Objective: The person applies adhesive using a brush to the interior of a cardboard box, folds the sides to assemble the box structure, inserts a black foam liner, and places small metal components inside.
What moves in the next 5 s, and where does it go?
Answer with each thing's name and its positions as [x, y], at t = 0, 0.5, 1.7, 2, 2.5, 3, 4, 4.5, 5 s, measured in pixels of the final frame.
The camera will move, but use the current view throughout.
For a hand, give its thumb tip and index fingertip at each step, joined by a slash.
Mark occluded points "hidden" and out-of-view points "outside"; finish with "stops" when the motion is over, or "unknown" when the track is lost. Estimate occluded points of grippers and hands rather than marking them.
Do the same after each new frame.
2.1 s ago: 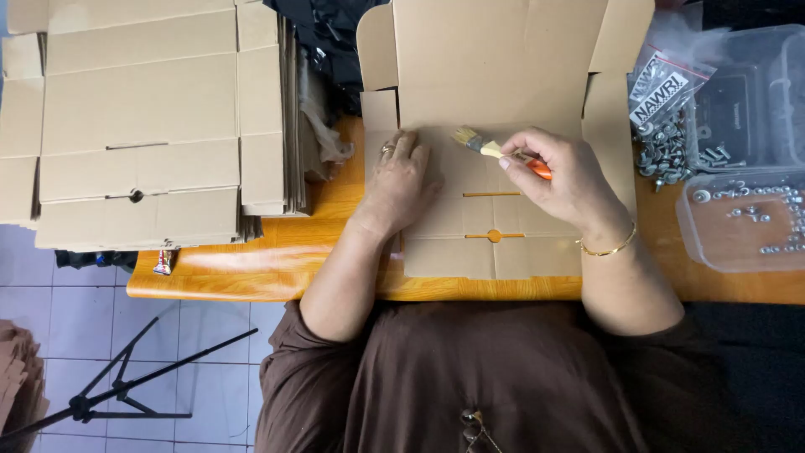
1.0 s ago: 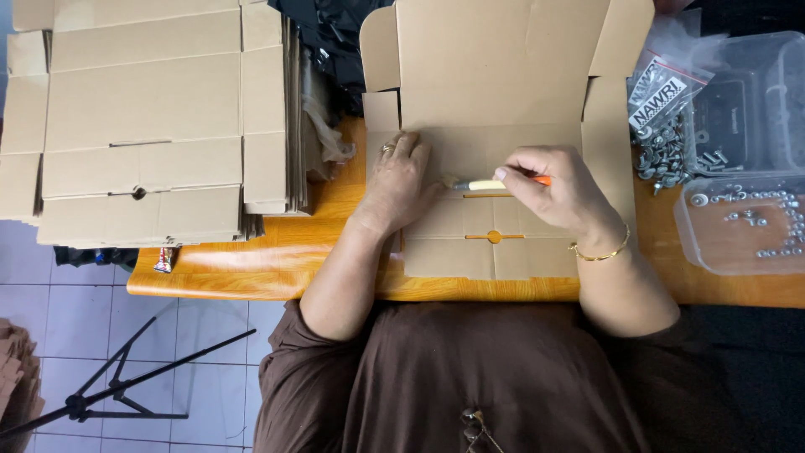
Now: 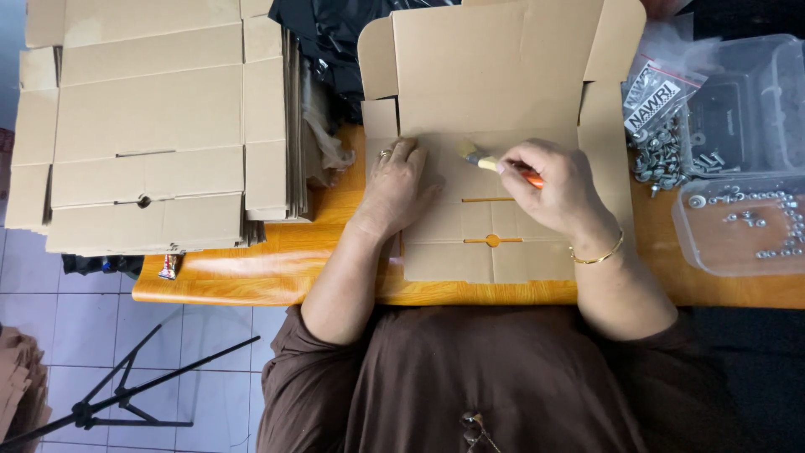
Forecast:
small paintbrush with cream and orange handle: [499, 166] [512, 162] [492, 157] [490, 156] [497, 154] [505, 155] [493, 163] [482, 161] [479, 160]
right hand: [502, 165]/[505, 169] [519, 153]/[522, 163] [494, 162]/[496, 161] [494, 163]/[495, 159] [505, 154]/[505, 154] [515, 148]/[515, 155] [501, 161]/[501, 164] [485, 168]/[486, 163] [485, 172]/[483, 159]

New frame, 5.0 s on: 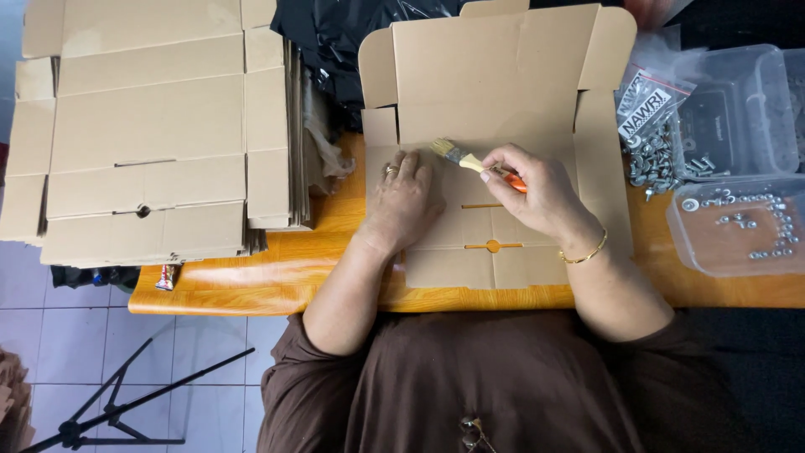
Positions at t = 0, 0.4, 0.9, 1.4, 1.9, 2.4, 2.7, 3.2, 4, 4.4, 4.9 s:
small paintbrush with cream and orange handle: [479, 166] [497, 156] [500, 190] [498, 197] [518, 181] [508, 171] [491, 194] [484, 180] [483, 187] stops
left hand: [440, 209]/[427, 172] [438, 208]/[427, 171] [431, 204]/[425, 167] [427, 200]/[425, 168] [427, 197]/[423, 165] [430, 198]/[423, 162] stops
right hand: [486, 177]/[483, 165] [507, 167]/[506, 158] [512, 183]/[513, 188] [507, 189]/[509, 193] [532, 170]/[531, 183] [520, 161]/[521, 174] [499, 184]/[501, 193] [493, 179]/[492, 179] [492, 184]/[490, 187] stops

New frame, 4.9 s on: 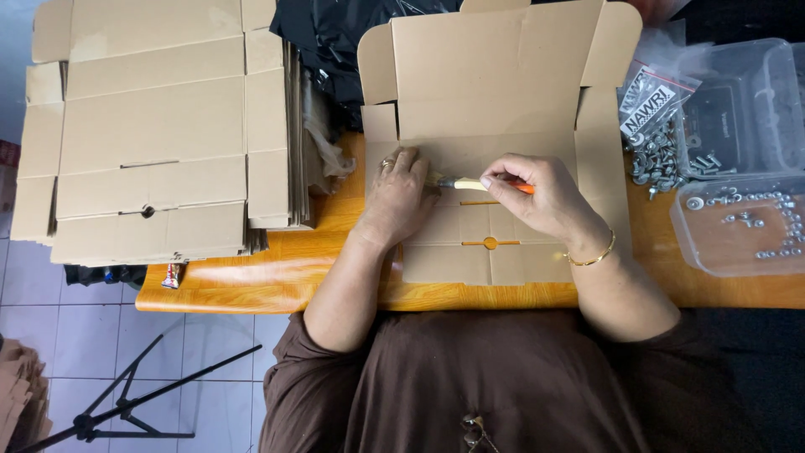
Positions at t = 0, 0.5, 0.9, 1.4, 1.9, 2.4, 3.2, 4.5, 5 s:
small paintbrush with cream and orange handle: [479, 185] [478, 184] [478, 185] [478, 183] [478, 183] [472, 180] [490, 171] [487, 188] [487, 186]
left hand: [433, 201]/[425, 163] [434, 202]/[426, 164] [433, 201]/[426, 165] [435, 203]/[427, 166] [435, 204]/[427, 165] [436, 203]/[427, 165] [423, 182]/[418, 147] [430, 188]/[424, 157] [428, 190]/[424, 159]
right hand: [489, 183]/[484, 182] [489, 184]/[483, 183] [489, 185]/[483, 183] [489, 183]/[482, 182] [486, 184]/[481, 180] [484, 183]/[481, 180] [500, 169]/[499, 176] [494, 178]/[495, 186] [495, 177]/[495, 184]

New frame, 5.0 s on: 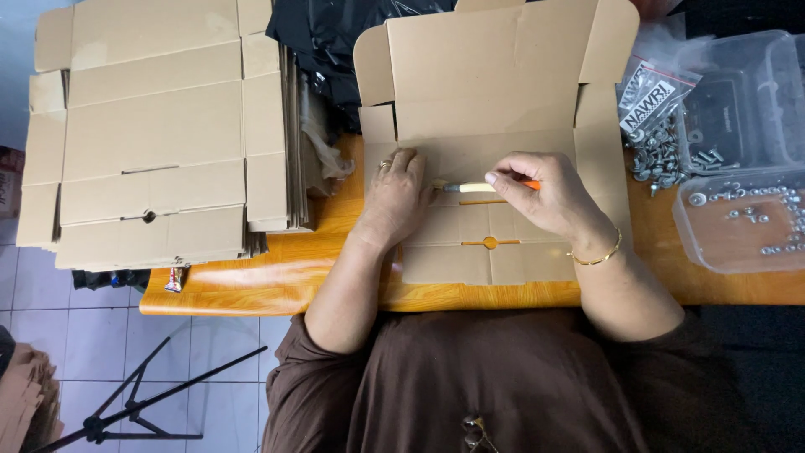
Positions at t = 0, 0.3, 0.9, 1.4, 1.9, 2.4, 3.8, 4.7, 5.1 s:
small paintbrush with cream and orange handle: [485, 186] [482, 186] [484, 189] [485, 204] [480, 213] [478, 207] [485, 194] [495, 167] [507, 158]
right hand: [492, 177]/[493, 184] [491, 178]/[488, 182] [495, 178]/[494, 185] [496, 190]/[496, 204] [487, 200]/[485, 209] [484, 197]/[483, 204] [495, 182]/[496, 189] [502, 159]/[498, 166] [520, 148]/[520, 158]

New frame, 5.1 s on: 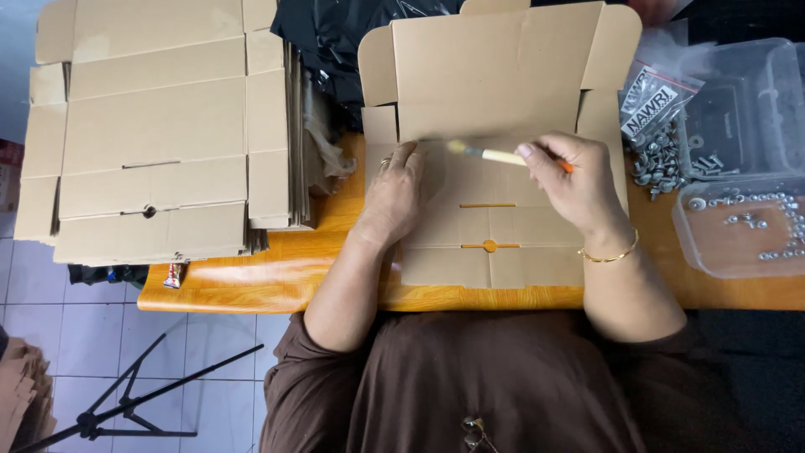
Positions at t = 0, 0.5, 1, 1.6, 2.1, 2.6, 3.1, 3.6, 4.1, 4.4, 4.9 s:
small paintbrush with cream and orange handle: [509, 157] [504, 165] [494, 184] [500, 165] [489, 192] [484, 210] [507, 168] [528, 142] [521, 149] [490, 201] [526, 145]
left hand: [424, 188]/[423, 153] [417, 167]/[420, 142] [417, 165]/[420, 142] [417, 166]/[420, 143] [415, 166]/[420, 141] [417, 168]/[419, 143] [422, 168]/[421, 144] stops
right hand: [523, 148]/[522, 158] [519, 152]/[520, 178] [505, 167]/[513, 196] [512, 156]/[513, 176] [501, 172]/[495, 194] [486, 189]/[504, 219] [508, 163]/[518, 179] [527, 144]/[535, 150] [517, 147]/[526, 155] [495, 188]/[511, 207] [525, 145]/[532, 148]

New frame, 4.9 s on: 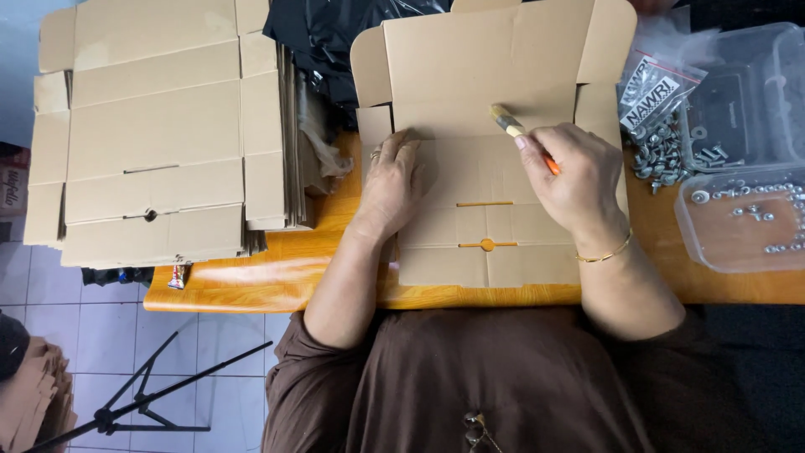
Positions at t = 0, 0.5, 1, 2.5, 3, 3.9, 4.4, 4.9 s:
small paintbrush with cream and orange handle: [523, 140] [504, 163] [485, 211] [503, 154] [492, 193] [535, 130] [644, 301] [654, 311]
left hand: [423, 169]/[420, 145] [422, 169]/[419, 144] [422, 169]/[418, 145] [422, 179]/[415, 149] [426, 186]/[415, 148] [420, 180]/[412, 153] [426, 176]/[409, 157] [424, 175]/[407, 157]
right hand: [522, 139]/[530, 143] [508, 154]/[520, 176] [487, 197]/[501, 218] [515, 145]/[511, 155] [503, 172]/[511, 201] [530, 140]/[540, 135] [642, 288]/[692, 319] [668, 307]/[666, 309]

